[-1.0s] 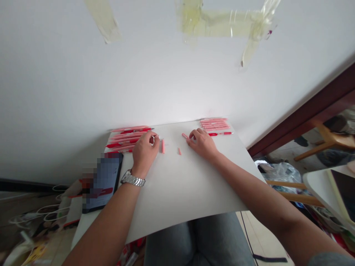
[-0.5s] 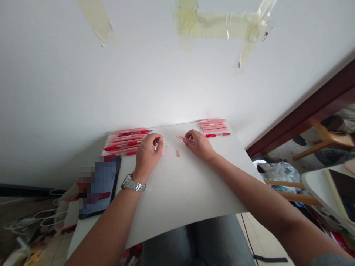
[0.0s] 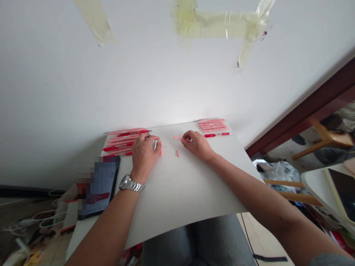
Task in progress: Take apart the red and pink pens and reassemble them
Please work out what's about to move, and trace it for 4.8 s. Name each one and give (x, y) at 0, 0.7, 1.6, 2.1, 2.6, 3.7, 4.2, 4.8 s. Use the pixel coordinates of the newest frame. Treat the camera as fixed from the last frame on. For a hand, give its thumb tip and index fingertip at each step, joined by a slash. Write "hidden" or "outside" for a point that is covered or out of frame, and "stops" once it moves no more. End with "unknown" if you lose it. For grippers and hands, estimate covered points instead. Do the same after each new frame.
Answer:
left hand: (158, 142)/(159, 140) (164, 148)/(165, 147) (166, 140)/(166, 140) (170, 143)/(168, 143) (169, 142)/(170, 140) (176, 151)/(178, 148) (178, 157)/(181, 152) (176, 154)/(180, 149)

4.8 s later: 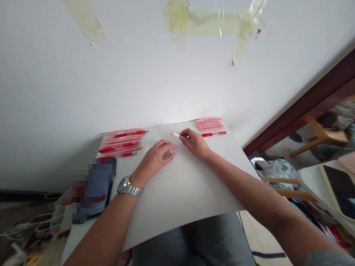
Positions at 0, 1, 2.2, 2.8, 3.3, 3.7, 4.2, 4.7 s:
small pink pen clicker piece: (174, 151) (162, 139) (167, 139) (167, 140) (167, 138) hidden hidden hidden
left hand: (173, 154)/(177, 149) (162, 141)/(163, 141) (165, 142)/(168, 139) (166, 142)/(167, 141) (163, 141)/(166, 139) (152, 142)/(156, 138) (152, 143)/(153, 140) (155, 145)/(153, 145)

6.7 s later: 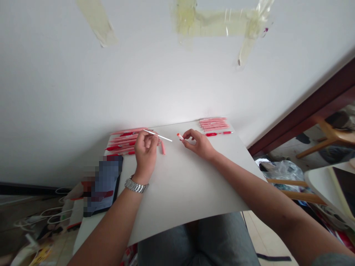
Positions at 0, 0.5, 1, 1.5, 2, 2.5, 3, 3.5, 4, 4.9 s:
pink pen upper barrel with white label: (181, 137) (178, 139) (178, 139) (178, 141) (177, 140) (177, 142) (179, 140) (185, 135) stops
left hand: (158, 135)/(155, 136) (159, 135)/(156, 136) (166, 138)/(163, 138) (166, 137)/(165, 137) (166, 137)/(165, 137) (165, 136)/(166, 138) (153, 133)/(154, 133) (154, 134)/(155, 134) (155, 133)/(156, 134) (156, 134)/(158, 135)
right hand: (183, 142)/(184, 140) (183, 143)/(184, 141) (183, 143)/(182, 141) (182, 144)/(182, 142) (182, 143)/(182, 142) (180, 145)/(178, 143) (182, 145)/(179, 139) (185, 137)/(185, 131) (188, 134)/(189, 127) (186, 136)/(187, 131)

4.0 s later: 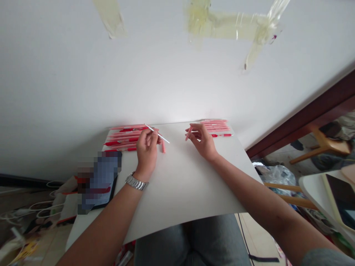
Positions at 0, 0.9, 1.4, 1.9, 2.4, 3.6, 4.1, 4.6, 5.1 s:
pink pen upper barrel with white label: (189, 134) (187, 135) (187, 137) (188, 133) (186, 135) (185, 136) (181, 138) (178, 141) (181, 137)
white pen ink refill: (157, 133) (158, 134) (158, 134) (158, 134) (158, 134) (158, 133) (161, 131) (170, 136) (174, 130)
left hand: (157, 131)/(158, 132) (158, 132)/(159, 133) (158, 132)/(159, 133) (158, 132)/(159, 133) (158, 132)/(159, 133) (158, 132)/(159, 133) (159, 132)/(160, 132) (174, 140)/(175, 138) (164, 135)/(166, 134)
right hand: (189, 134)/(191, 127) (188, 136)/(189, 131) (186, 137)/(189, 133) (187, 136)/(190, 130) (185, 138)/(184, 136) (185, 139)/(184, 135) (184, 141)/(178, 137) (181, 145)/(175, 141) (183, 141)/(179, 137)

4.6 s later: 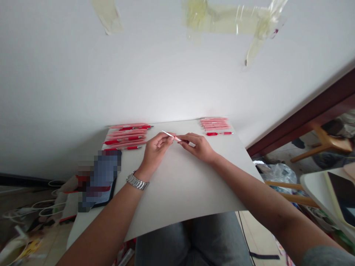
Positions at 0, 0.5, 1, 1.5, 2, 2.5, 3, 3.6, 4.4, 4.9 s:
pink pen upper barrel with white label: (178, 139) (181, 135) (184, 132) (184, 132) (183, 133) (182, 134) (182, 135) (180, 137) stops
pink tapered pen lower barrel: (163, 146) (163, 146) (163, 146) (168, 143) (182, 143) stops
white pen ink refill: (169, 134) (173, 128) (177, 124) (177, 125) (176, 125) (175, 127) (174, 129) (172, 134) stops
left hand: (174, 138)/(175, 137) (164, 133)/(166, 133) (158, 138)/(161, 135) (161, 138)/(160, 138) (161, 138)/(161, 140) (163, 133)/(161, 133) (158, 131)/(160, 128) (160, 131)/(158, 128) (164, 133)/(162, 130) (165, 134)/(164, 132)
right hand: (181, 143)/(175, 139) (183, 139)/(179, 135) (185, 136)/(182, 133) (185, 136)/(182, 133) (185, 138)/(181, 134) (184, 138)/(181, 134) (184, 139)/(180, 136) stops

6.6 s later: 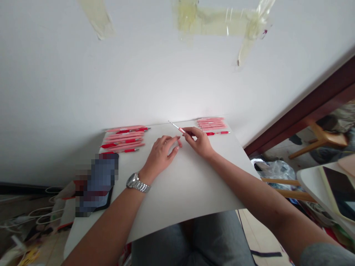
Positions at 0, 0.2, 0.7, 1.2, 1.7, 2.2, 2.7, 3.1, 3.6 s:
pink pen upper barrel with white label: (183, 131) (182, 130) (182, 131) (181, 132) (179, 135) (177, 138) stops
pink tapered pen lower barrel: (180, 143) (179, 141) (173, 140) (159, 133) (150, 132) (150, 131) (154, 132) (162, 135) (163, 136)
white pen ink refill: (175, 125) (175, 125) (175, 126) (174, 127) (170, 131) (168, 136) (168, 135) hidden hidden
left hand: (177, 148)/(180, 138) (179, 149)/(181, 140) (171, 144)/(174, 143) (160, 136)/(160, 130) (157, 133)/(153, 134) (155, 132)/(151, 132) (160, 134)/(156, 135) (166, 137)/(163, 136) (167, 137)/(165, 137)
right hand: (185, 134)/(181, 131) (185, 134)/(181, 131) (185, 134)/(181, 132) (184, 136)/(180, 133) (183, 139)/(177, 136) (181, 142)/(176, 139) stops

